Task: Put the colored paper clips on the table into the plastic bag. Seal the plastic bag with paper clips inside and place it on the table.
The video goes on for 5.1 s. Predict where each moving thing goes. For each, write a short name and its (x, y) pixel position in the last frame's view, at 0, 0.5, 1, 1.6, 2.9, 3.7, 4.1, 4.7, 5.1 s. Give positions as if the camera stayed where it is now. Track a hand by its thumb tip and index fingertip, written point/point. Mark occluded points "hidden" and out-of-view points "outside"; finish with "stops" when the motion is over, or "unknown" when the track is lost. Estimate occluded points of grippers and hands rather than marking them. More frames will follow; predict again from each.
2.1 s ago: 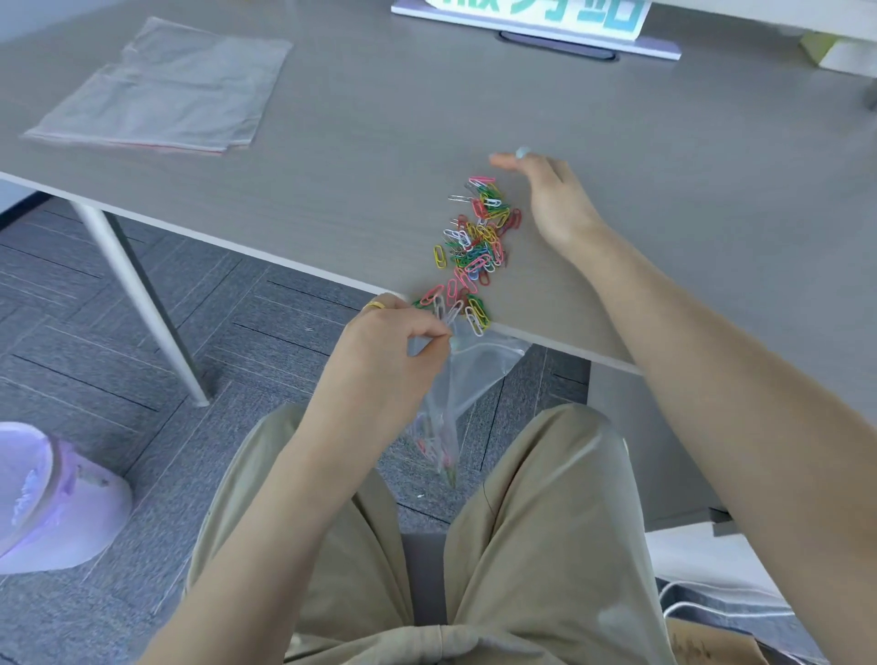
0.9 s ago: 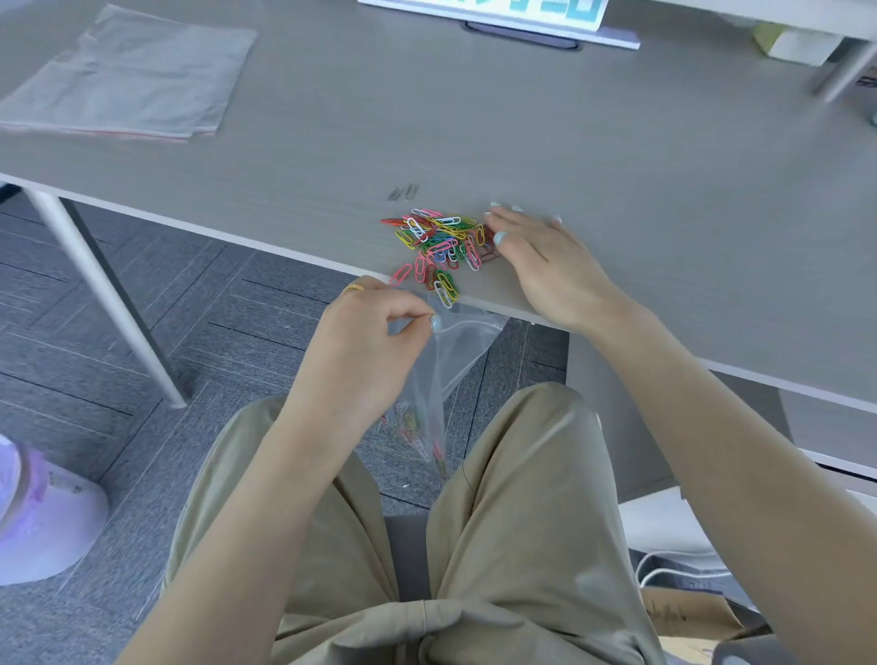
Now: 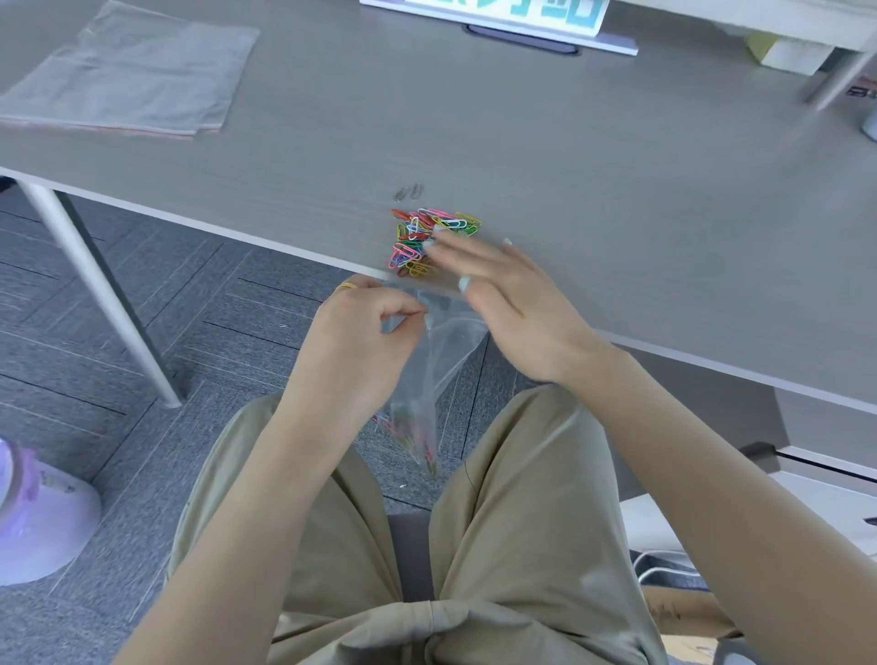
colored paper clips: (422, 239) (410, 245) (399, 236) (395, 244) (372, 457) (265, 487) (58, 466) outside (234, 81)
clear zip plastic bag: (428, 366) (427, 360) (412, 362) (399, 355) (375, 381) (221, 410) (89, 294) outside outside
left hand: (423, 309)/(435, 311) (420, 296)/(432, 300) (402, 298)/(416, 304) (387, 297)/(401, 302) (361, 306)/(367, 329) (45, 371)/(47, 370) outside unknown
right hand: (470, 273)/(427, 239) (472, 273)/(433, 240) (472, 247)/(424, 212) (389, 221)/(353, 237) (366, 315)/(352, 312) (269, 303)/(266, 316) (180, 107)/(140, 114) outside outside

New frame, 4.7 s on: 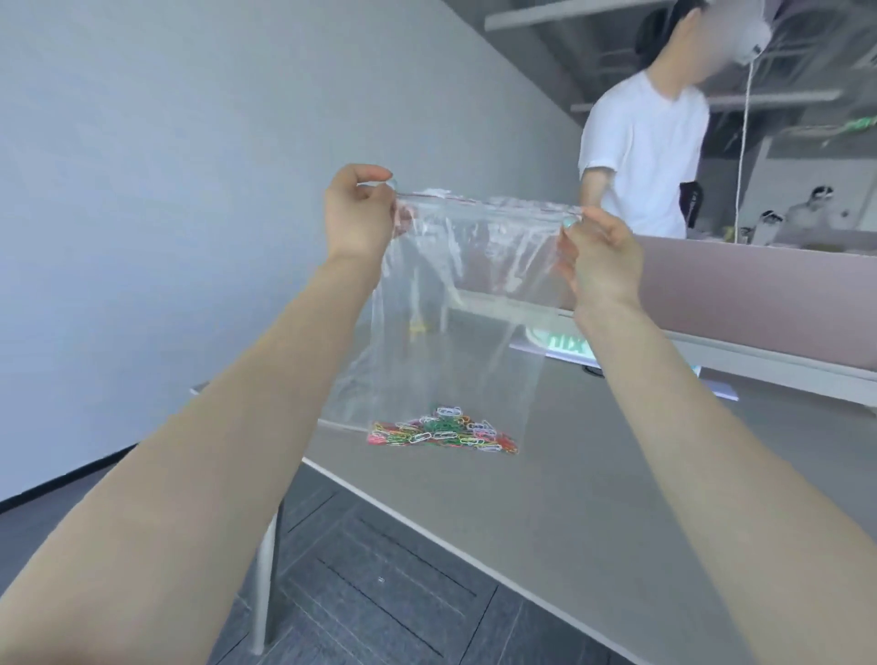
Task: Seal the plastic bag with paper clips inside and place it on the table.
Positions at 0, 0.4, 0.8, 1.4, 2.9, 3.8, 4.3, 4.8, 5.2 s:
colored paper clips: (443, 432) (484, 482) (483, 487) (490, 497) (496, 491) (487, 484) (489, 483) (490, 489) (489, 494)
clear zip plastic bag: (459, 318) (497, 417) (485, 512) (471, 521) (478, 513) (474, 512) (487, 513) (498, 523) (491, 536)
left hand: (379, 201)/(388, 181) (412, 352)/(429, 341) (388, 482)/(395, 454) (505, 544)/(508, 544) (501, 502)/(506, 512) (400, 490)/(392, 505) (413, 505)/(412, 519) (428, 508)/(421, 523) (460, 498)/(454, 508)
right hand: (569, 225)/(581, 206) (584, 363)/(588, 359) (551, 509)/(554, 514) (513, 552)/(511, 555) (540, 514)/(535, 516) (560, 498)/(554, 501) (577, 500)/(571, 500) (590, 490)/(616, 459) (458, 500)/(454, 509)

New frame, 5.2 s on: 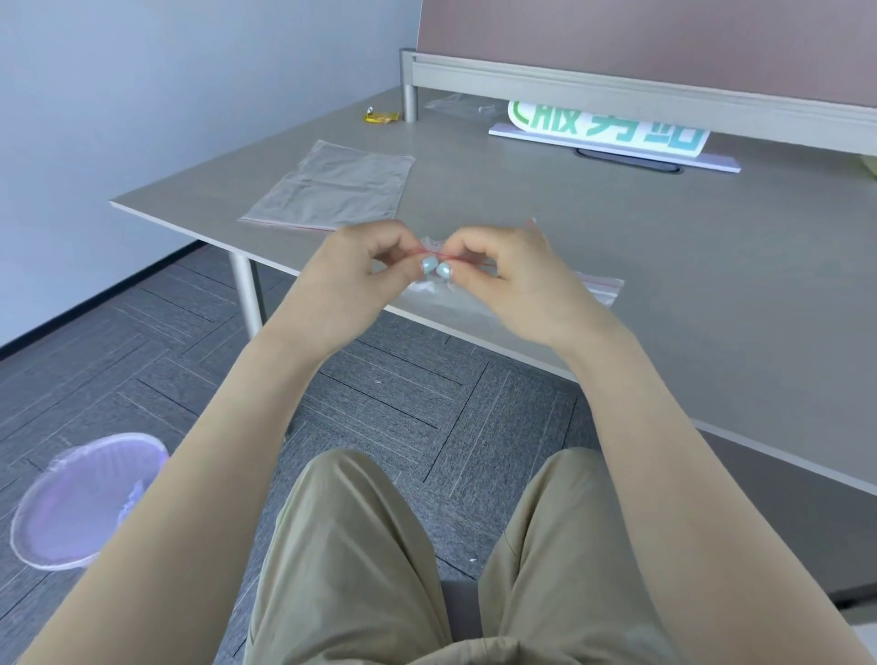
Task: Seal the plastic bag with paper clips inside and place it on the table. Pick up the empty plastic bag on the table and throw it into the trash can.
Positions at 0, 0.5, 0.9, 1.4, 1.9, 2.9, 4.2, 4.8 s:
colored paper clips: (470, 257) (469, 266) (468, 272) (474, 256) (508, 213) (531, 220) hidden hidden
clear zip plastic bag: (473, 292) (456, 271) (459, 216) (478, 189) (520, 163) (549, 202) hidden hidden
flat empty zip plastic bag: (336, 186) (336, 186) (336, 186) (336, 186) (336, 186) (327, 154) outside outside
left hand: (436, 258)/(430, 270) (410, 238)/(412, 257) (354, 181)/(367, 193) (441, 213)/(445, 214) (469, 111)/(487, 122) (286, 197)/(257, 187) outside outside
right hand: (434, 260)/(430, 271) (472, 248)/(481, 264) (493, 281)/(498, 253) (545, 183)/(547, 196) (566, 128)/(570, 137) (355, 223)/(358, 207) (125, 376)/(111, 353) (101, 457)/(104, 461)

